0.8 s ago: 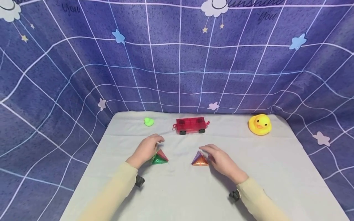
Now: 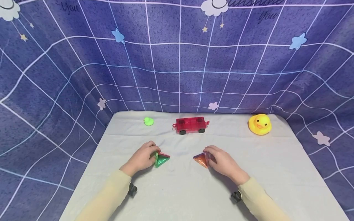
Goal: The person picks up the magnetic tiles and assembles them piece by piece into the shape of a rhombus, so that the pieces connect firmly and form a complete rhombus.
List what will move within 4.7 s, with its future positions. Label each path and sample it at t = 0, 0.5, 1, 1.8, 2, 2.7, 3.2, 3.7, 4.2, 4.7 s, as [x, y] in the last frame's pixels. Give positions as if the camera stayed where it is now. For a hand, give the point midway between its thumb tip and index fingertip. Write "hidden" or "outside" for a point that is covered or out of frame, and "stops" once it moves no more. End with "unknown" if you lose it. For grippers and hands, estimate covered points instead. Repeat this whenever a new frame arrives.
green and red magnetic tile pyramid: [161, 160] [163, 159] [163, 159] [165, 158] [168, 158] [174, 159] [179, 160] stops
purple and orange magnetic tile pyramid: [202, 160] [205, 160] [206, 160] [204, 160] [202, 160] [197, 160] [194, 160] [192, 160] stops
left hand: [154, 154] [154, 159] [156, 157] [159, 157] [161, 157] [168, 158] [173, 158] [176, 158] stops
right hand: [202, 155] [206, 161] [205, 159] [204, 160] [202, 160] [196, 159] [193, 159] [191, 159] [190, 158] [187, 157]

